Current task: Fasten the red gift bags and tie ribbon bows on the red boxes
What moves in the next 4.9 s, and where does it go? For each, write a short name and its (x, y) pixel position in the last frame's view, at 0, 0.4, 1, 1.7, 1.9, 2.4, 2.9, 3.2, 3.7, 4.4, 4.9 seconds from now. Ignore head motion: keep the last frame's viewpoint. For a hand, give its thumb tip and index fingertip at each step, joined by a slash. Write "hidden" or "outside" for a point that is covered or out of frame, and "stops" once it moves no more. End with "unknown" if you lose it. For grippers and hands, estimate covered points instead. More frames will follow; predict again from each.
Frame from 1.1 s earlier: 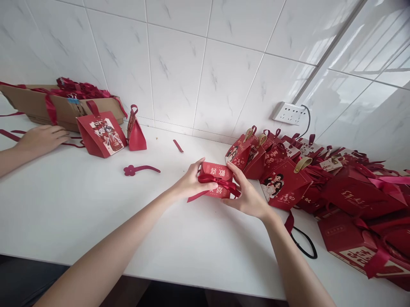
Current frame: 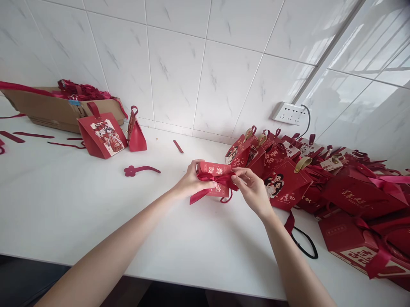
left hand: (217, 184)/(205, 164) (218, 182)/(204, 162) (217, 177)/(203, 164) (216, 176)/(202, 164) (217, 176)/(202, 163) (209, 168)/(206, 173) (205, 167)/(205, 174) (206, 162)/(208, 169) (210, 171)/(208, 171) (207, 171)/(206, 173) (207, 170)/(205, 179)
right hand: (233, 175)/(235, 178) (231, 176)/(233, 179) (226, 196)/(227, 203) (228, 181)/(232, 194) (226, 178)/(229, 188) (228, 177)/(228, 184) (230, 176)/(232, 183) (229, 173)/(231, 180) (231, 173)/(232, 180) stops

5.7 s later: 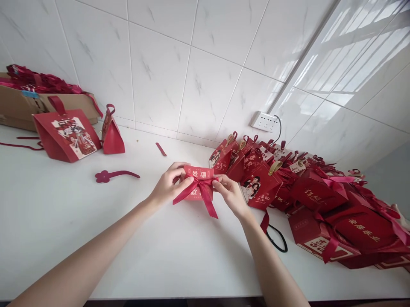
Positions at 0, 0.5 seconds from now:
left hand: (192, 176)/(190, 182) (188, 174)/(180, 185)

